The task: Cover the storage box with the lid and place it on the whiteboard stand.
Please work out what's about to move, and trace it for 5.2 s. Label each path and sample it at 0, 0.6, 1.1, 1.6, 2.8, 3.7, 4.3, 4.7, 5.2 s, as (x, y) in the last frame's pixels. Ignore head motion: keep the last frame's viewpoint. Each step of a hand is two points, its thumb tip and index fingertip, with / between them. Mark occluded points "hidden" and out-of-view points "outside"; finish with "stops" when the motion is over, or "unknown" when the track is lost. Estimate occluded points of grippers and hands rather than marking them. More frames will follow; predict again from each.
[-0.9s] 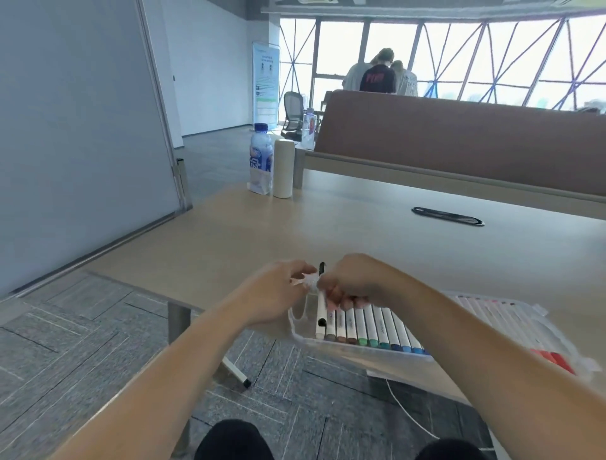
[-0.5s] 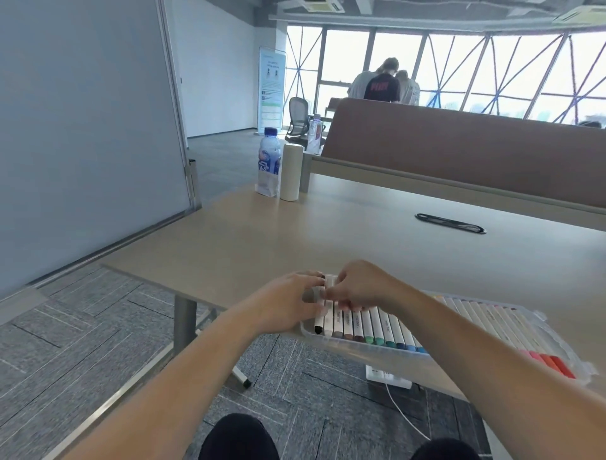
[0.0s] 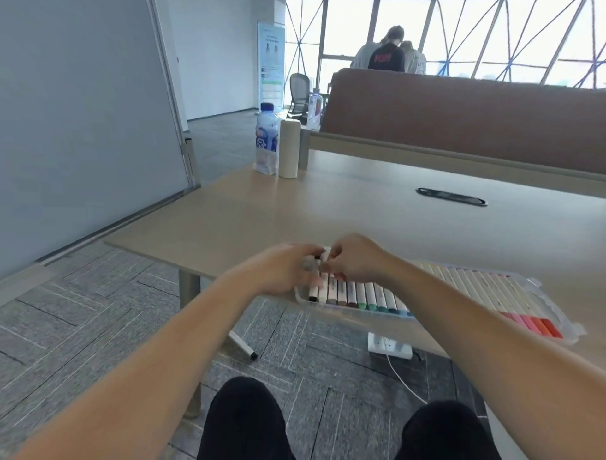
clear plastic marker case: (434, 297) (413, 292) (427, 288) (405, 272) (351, 266) (345, 219) (346, 220) (344, 219) (288, 173)
left hand: (322, 278)/(325, 246) (511, 295)/(504, 284) (534, 271)/(517, 258) (469, 144)/(447, 168) (305, 210)/(301, 224) (328, 155)/(332, 162) (320, 155)/(328, 155) (327, 150)/(323, 167) (256, 191)/(241, 204)
right hand: (317, 264)/(333, 275) (551, 294)/(573, 314) (587, 254)/(576, 271) (483, 169)/(458, 174) (325, 205)/(333, 199) (378, 168)/(373, 168) (383, 166)/(380, 169) (380, 151)/(369, 143) (366, 146)/(353, 155)

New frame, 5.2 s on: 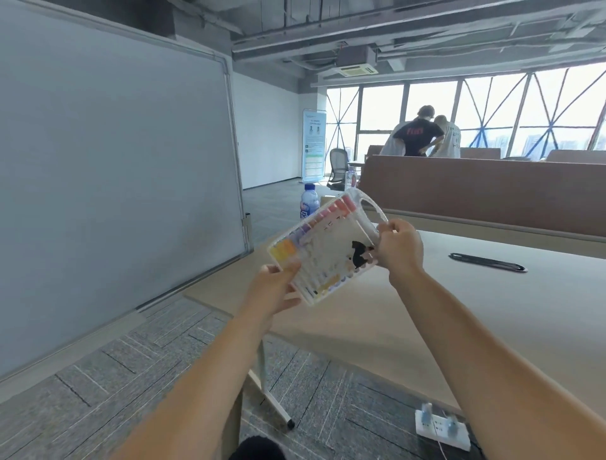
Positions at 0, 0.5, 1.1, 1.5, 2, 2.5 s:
clear plastic marker case: (326, 247) (173, 244) (69, 303) (64, 320) (59, 325) (61, 327)
left hand: (301, 260)/(289, 269) (131, 265)/(126, 271) (16, 336)/(9, 336) (15, 352)/(4, 352) (9, 359)/(3, 357) (8, 361)/outside
right hand: (386, 226)/(376, 233) (237, 230)/(232, 237) (125, 282)/(135, 276) (116, 304)/(128, 291) (110, 307)/(125, 293) (110, 311)/(128, 295)

